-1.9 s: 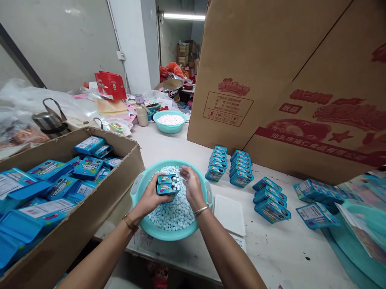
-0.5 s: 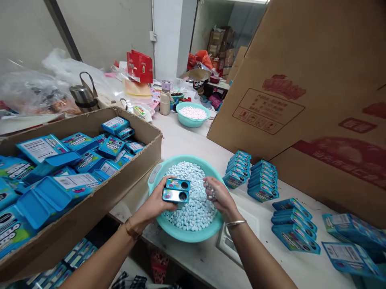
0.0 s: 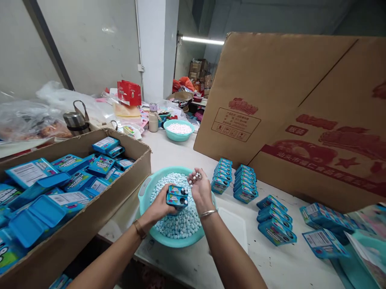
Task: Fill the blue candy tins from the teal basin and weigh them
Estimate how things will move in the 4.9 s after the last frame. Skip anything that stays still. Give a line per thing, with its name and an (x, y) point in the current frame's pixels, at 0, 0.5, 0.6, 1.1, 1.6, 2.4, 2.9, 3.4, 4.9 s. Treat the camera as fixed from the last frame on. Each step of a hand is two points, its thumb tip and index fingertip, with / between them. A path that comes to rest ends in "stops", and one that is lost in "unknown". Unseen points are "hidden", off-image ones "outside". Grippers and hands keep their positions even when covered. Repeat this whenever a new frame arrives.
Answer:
blue candy tin: (177, 191) (179, 194) (176, 191) (203, 202) (247, 217) (244, 218) stops
blue candy tin: (177, 201) (176, 205) (173, 202) (199, 217) (246, 228) (209, 256) hidden hidden (196, 233)
left hand: (177, 212)/(178, 186) (175, 216)/(177, 187) (176, 214)/(176, 186) (204, 229)/(202, 193) (247, 239)/(244, 208) (219, 267)/(212, 242) unknown
right hand: (199, 168)/(193, 171) (195, 177)/(185, 179) (199, 178)/(189, 178) (248, 204)/(235, 196) (262, 217)/(252, 214) (254, 223)/(249, 214) (167, 224)/(171, 216) (175, 213)/(171, 212) unknown

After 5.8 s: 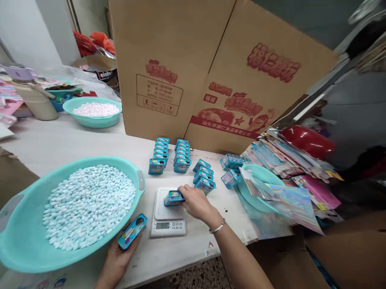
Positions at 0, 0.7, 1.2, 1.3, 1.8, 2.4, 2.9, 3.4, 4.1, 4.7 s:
blue candy tin: (174, 197) (206, 195) (208, 193) stops
blue candy tin: (132, 231) (148, 231) (169, 200) (173, 196) (173, 196) (173, 196) (173, 196) (80, 214) (86, 194) (89, 201)
left hand: (139, 237)/(135, 222) (154, 235)/(150, 219) unknown
right hand: (184, 203)/(181, 194) (212, 197)/(216, 188) (129, 202)/(129, 194) (84, 216)/(91, 199) (77, 228)/(75, 227) (102, 187)/(99, 188) (207, 183)/(206, 184) (124, 175)/(125, 170) (108, 182)/(108, 184) (126, 182)/(128, 180)

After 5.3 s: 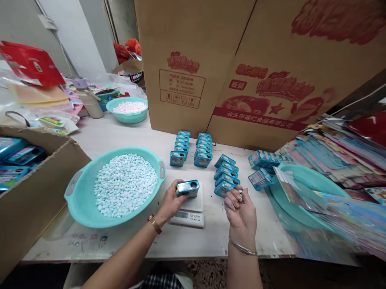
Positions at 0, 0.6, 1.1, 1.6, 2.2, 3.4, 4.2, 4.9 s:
blue candy tin: (188, 189) (192, 188) (192, 188) (191, 187) (191, 187) (191, 187) (230, 201) (227, 190)
left hand: (189, 192)/(187, 182) (144, 237)/(144, 231) (161, 224)/(163, 211) (188, 195)/(183, 175) (164, 218)/(161, 201) (150, 232)/(152, 220) (222, 203)/(229, 196) (147, 236)/(144, 213)
right hand: (243, 186)/(241, 188) (226, 180)/(226, 178) (221, 171)/(220, 173) (216, 168)/(214, 171) (227, 173)/(224, 174) (245, 187)/(244, 191) (248, 219)/(241, 221) (228, 200)/(224, 201)

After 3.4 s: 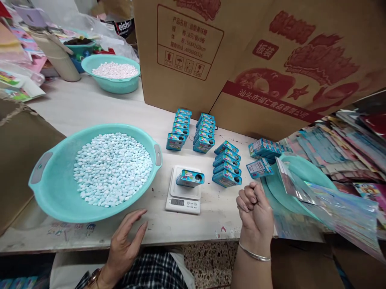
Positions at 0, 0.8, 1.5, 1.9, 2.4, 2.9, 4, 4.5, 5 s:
blue candy tin: (191, 178) (230, 192) (229, 181) stops
blue candy tin: hidden hidden hidden hidden hidden hidden (60, 230) (77, 176) (84, 152)
blue candy tin: hidden hidden hidden hidden hidden outside (37, 278) (75, 196) (90, 164)
left hand: (143, 224)/(145, 212) (222, 195)/(231, 188) (140, 234)/(134, 211) unknown
right hand: (255, 183)/(253, 187) (249, 213)/(239, 212) (229, 193)/(224, 192) unknown

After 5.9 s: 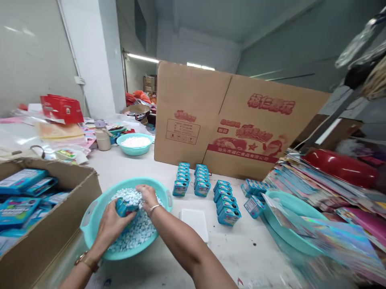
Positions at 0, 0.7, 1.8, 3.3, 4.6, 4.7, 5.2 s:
blue candy tin: (127, 204) (128, 196) (132, 192) (128, 202) (129, 197) (129, 198) (123, 196)
blue candy tin: (125, 210) (126, 203) (131, 199) (127, 209) (128, 205) (128, 207) (121, 206)
left hand: (133, 210)/(118, 198) (131, 207)/(123, 194) (137, 205)/(129, 194) (130, 209)/(123, 194) (132, 212)/(129, 195) (132, 211)/(128, 194) (129, 212)/(122, 195)
right hand: (134, 185)/(135, 188) (137, 183)/(136, 185) (135, 186)/(132, 186) (128, 186)/(127, 188) (131, 189)/(129, 193) (133, 187)/(129, 190) (143, 179)/(136, 182)

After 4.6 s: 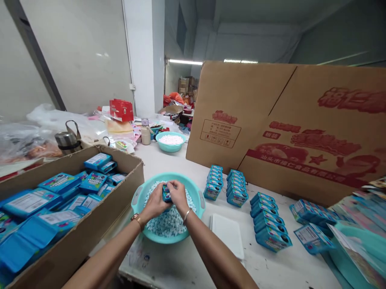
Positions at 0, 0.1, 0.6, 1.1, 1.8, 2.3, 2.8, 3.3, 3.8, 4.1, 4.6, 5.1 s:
blue candy tin: (167, 189) (167, 190) (163, 188) (163, 197) (157, 220) (216, 237) (235, 224) (235, 226) (235, 226) (235, 226) (237, 226) (247, 228)
blue candy tin: (167, 197) (167, 199) (163, 196) (161, 207) (148, 236) (215, 252) (233, 234) (188, 260) stops
left hand: (171, 204)/(168, 188) (171, 203)/(167, 187) (169, 204)/(163, 187) (165, 213)/(161, 190) (148, 256)/(152, 209) (221, 271)/(215, 227) (238, 244)/(232, 214) (198, 262)/(191, 250) (186, 279)/(190, 247) (228, 236)/(223, 210) (237, 229)/(235, 221) (243, 226)/(250, 227)
right hand: (171, 183)/(169, 186) (173, 181)/(169, 184) (182, 176)/(174, 177) (178, 182)/(173, 182) (170, 203)/(170, 207) (194, 180)/(195, 185) (276, 206)/(279, 209) (290, 246)/(292, 250) (275, 216)/(274, 219) (275, 214)/(273, 218) (268, 235)/(273, 238) (258, 230)/(260, 230)

